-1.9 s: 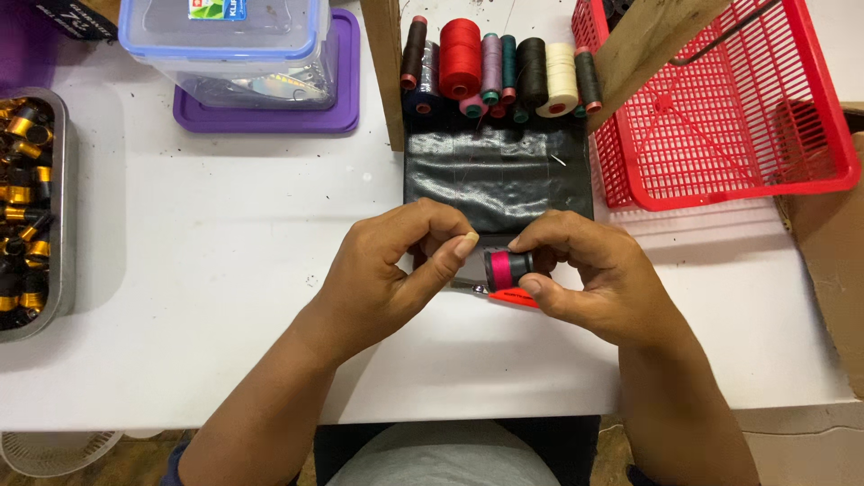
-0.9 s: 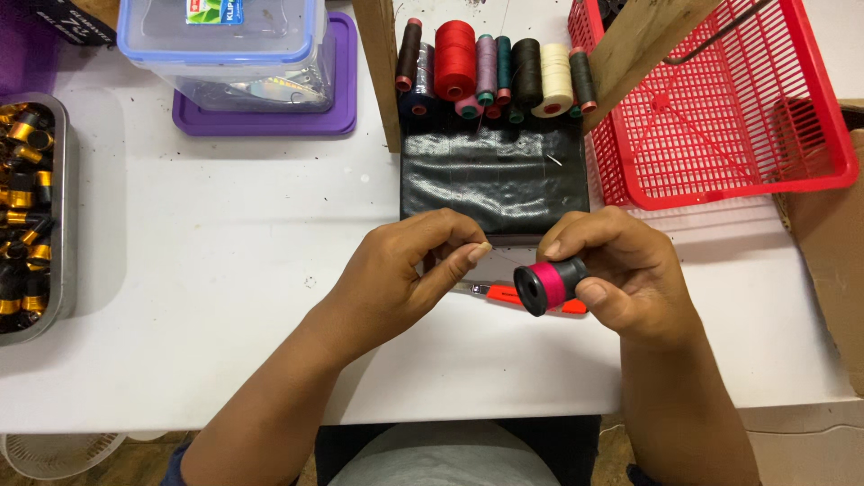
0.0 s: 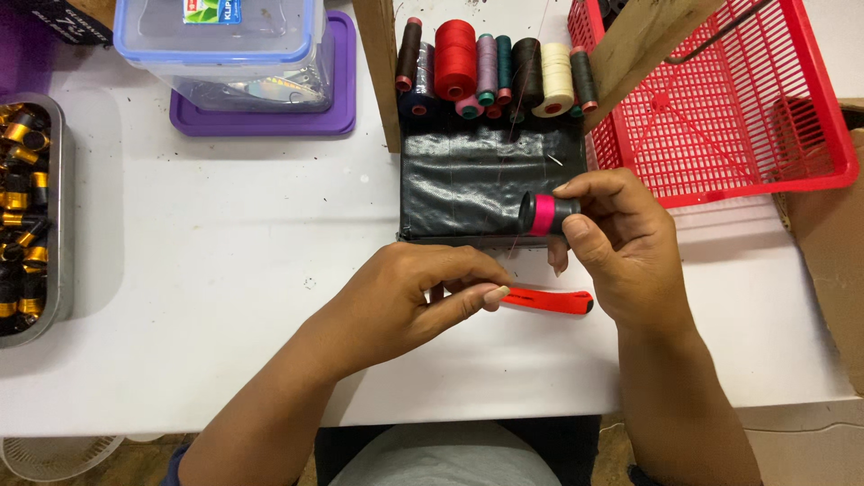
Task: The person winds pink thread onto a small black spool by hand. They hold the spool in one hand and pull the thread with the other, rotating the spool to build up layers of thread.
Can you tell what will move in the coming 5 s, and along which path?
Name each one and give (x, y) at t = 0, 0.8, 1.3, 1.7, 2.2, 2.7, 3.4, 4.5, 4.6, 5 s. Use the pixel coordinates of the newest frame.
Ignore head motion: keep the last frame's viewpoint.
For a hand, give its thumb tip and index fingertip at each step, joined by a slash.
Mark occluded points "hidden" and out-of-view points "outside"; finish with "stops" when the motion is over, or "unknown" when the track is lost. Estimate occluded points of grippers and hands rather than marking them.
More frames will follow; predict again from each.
small black spool with pink band: (548, 215) (520, 235) (508, 268) (508, 279) (509, 283) (513, 286) (521, 293) stops
strand of pink thread: (513, 259) (501, 267) (481, 240) stops
left hand: (499, 295)/(512, 289) (488, 287)/(498, 286) (466, 245)/(472, 246) (466, 240)/(469, 246) stops
right hand: (569, 218)/(565, 197) (532, 246)/(535, 221) (524, 283)/(518, 249) (526, 293)/(519, 261) (523, 297)/(517, 263) (531, 299)/(521, 264) (544, 306)/(527, 267) stops

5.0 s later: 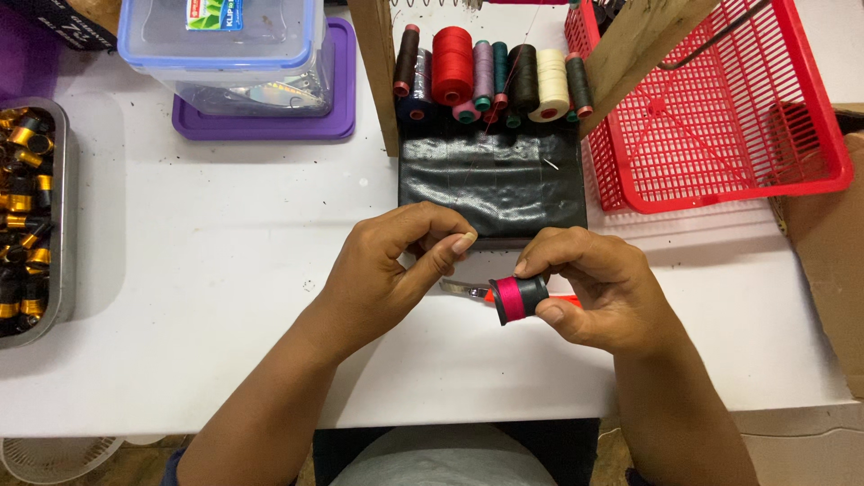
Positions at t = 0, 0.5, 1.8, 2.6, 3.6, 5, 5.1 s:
small black spool with pink band: (517, 298) (519, 300) (529, 226) (504, 285) (541, 225) (531, 223) (532, 219)
strand of pink thread: (481, 243) (481, 243) (497, 265) (479, 243) (514, 248) stops
left hand: (467, 240)/(470, 247) (466, 241)/(472, 243) (482, 285)/(483, 286) (466, 244)/(467, 246) (492, 283)/(514, 255) (490, 279)/(509, 246) (491, 279)/(509, 247)
right hand: (539, 307)/(524, 274) (543, 309)/(528, 275) (543, 234)/(547, 212) (522, 299)/(513, 264) (534, 256)/(558, 205) (535, 245)/(537, 199) (537, 243)/(544, 197)

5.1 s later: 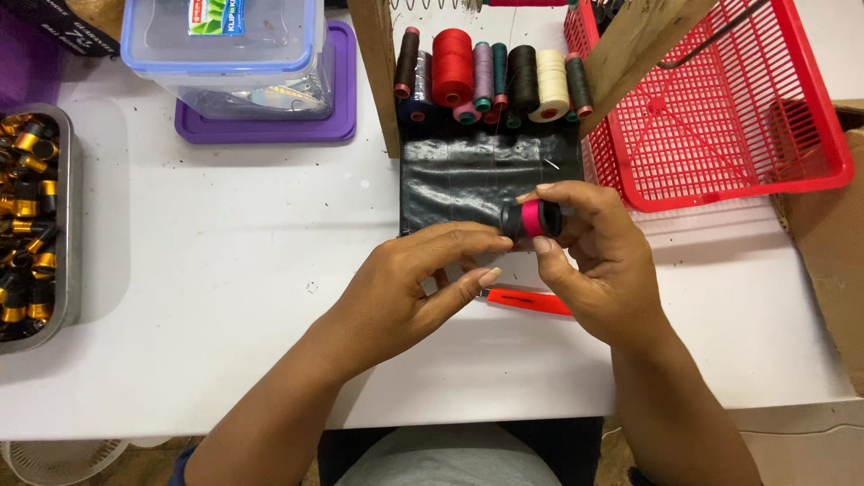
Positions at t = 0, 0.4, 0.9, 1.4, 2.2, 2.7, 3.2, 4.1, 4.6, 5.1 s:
small black spool with pink band: (532, 219) (529, 215) (527, 218) (529, 215) (549, 215) (522, 288) (494, 268) (544, 208) (559, 226) (508, 319)
strand of pink thread: (513, 242) (508, 239) (494, 235) (509, 250) (502, 251) (479, 244) (458, 232) (496, 234) (497, 240) (457, 243)
left hand: (492, 279)/(509, 247) (491, 276)/(503, 248) (483, 268)/(488, 237) (491, 295)/(506, 280) (483, 277)/(493, 277) (463, 245)/(468, 242) (446, 233)/(451, 217) (478, 261)/(484, 248) (470, 259)/(485, 225) (448, 229)/(457, 201)
right hand: (537, 243)/(544, 196) (534, 239)/(544, 192) (531, 242)/(543, 196) (530, 243)/(546, 194) (562, 233)/(571, 199) (541, 302)/(527, 262) (501, 291)/(501, 252) (537, 238)/(568, 199) (573, 247)/(580, 210) (523, 333)/(513, 301)

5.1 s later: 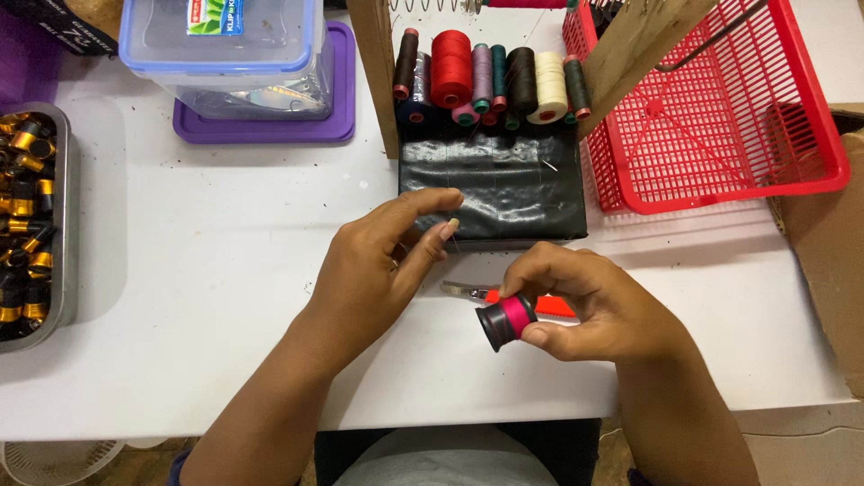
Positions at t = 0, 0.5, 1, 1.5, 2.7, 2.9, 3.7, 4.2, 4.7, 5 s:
small black spool with pink band: (506, 320) (491, 261) (506, 237) (529, 218) (529, 295) (503, 313) (514, 230) (531, 224) stops
strand of pink thread: (456, 244) (462, 240) (473, 241) (488, 241) (482, 242) (457, 240) (475, 238) (482, 237) stops
left hand: (448, 230)/(456, 202) (452, 245)/(455, 242) (457, 257)/(462, 258) (471, 270)/(469, 274) (454, 252)/(473, 221) (449, 234)/(459, 212) (455, 257)/(460, 256) (459, 257)/(463, 259) stops
right hand: (522, 334)/(511, 303) (497, 287)/(499, 251) (505, 263)/(517, 225) (526, 241)/(545, 208) (552, 310)/(541, 269) (518, 329)/(509, 299) (513, 256)/(531, 220) (528, 247)/(550, 211) stops

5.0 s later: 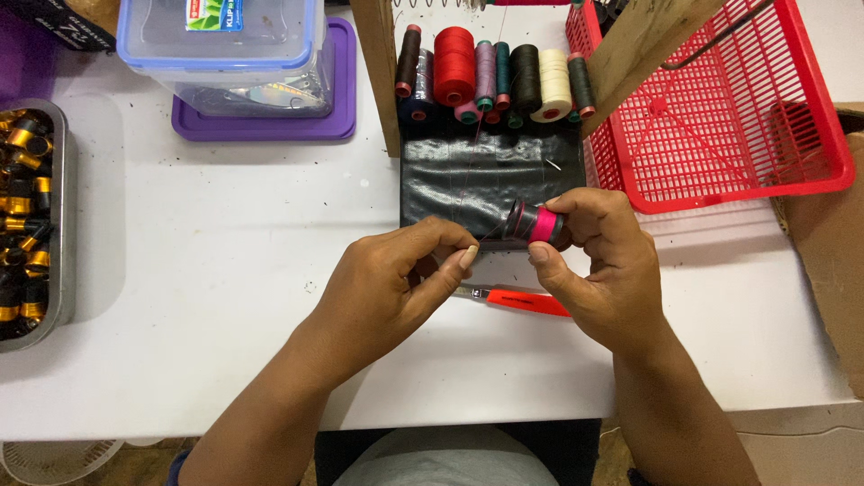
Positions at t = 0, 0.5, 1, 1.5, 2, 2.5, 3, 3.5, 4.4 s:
small black spool with pink band: (536, 224) (535, 223) (535, 223) (537, 212) (554, 207) (558, 237) (489, 278) (522, 225) (567, 226)
strand of pink thread: (486, 239) (487, 242) (487, 242) (490, 235) (499, 235) (494, 239) (461, 237) (483, 238) (495, 238)
left hand: (467, 259)/(469, 259) (467, 258)/(468, 260) (467, 260)/(468, 259) (469, 261)/(472, 261) (471, 266)/(481, 253) (455, 257)/(477, 237) (449, 240)/(453, 225) (461, 263)/(465, 268) (457, 264)/(476, 231)
right hand: (535, 247)/(555, 211) (533, 248)/(555, 210) (533, 247)/(555, 210) (532, 243)/(562, 204) (555, 233)/(584, 201) (583, 256)/(576, 221) (496, 306)/(503, 268) (514, 257)/(545, 216) (590, 246)/(584, 215)

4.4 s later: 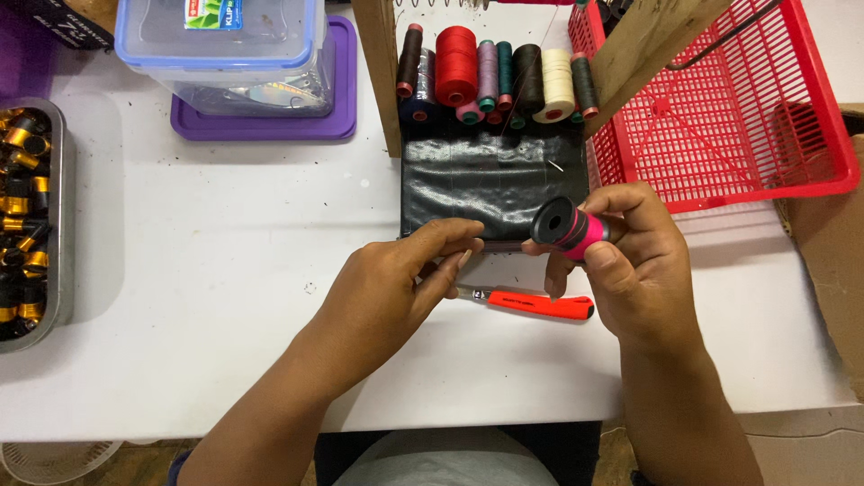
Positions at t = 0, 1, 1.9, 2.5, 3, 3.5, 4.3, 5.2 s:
small black spool with pink band: (570, 228) (527, 226) (550, 203) (576, 194) (562, 199) (551, 250) (523, 231) (566, 218)
strand of pink thread: (497, 240) (478, 238) (490, 221) (499, 224) (495, 224) (489, 240) (476, 235) (496, 239)
left hand: (458, 266)/(477, 233) (456, 264)/(461, 266) (472, 268)/(475, 232) (474, 276)/(476, 239) (473, 273)/(475, 236) (454, 261)/(470, 229) (449, 258)/(455, 253) (465, 259)/(470, 239)
right hand: (593, 249)/(587, 217) (518, 258)/(550, 217) (544, 234)/(568, 190) (569, 220)/(598, 179) (569, 224)/(586, 194) (583, 271)/(567, 232) (516, 261)/(543, 225) (574, 249)/(597, 211)

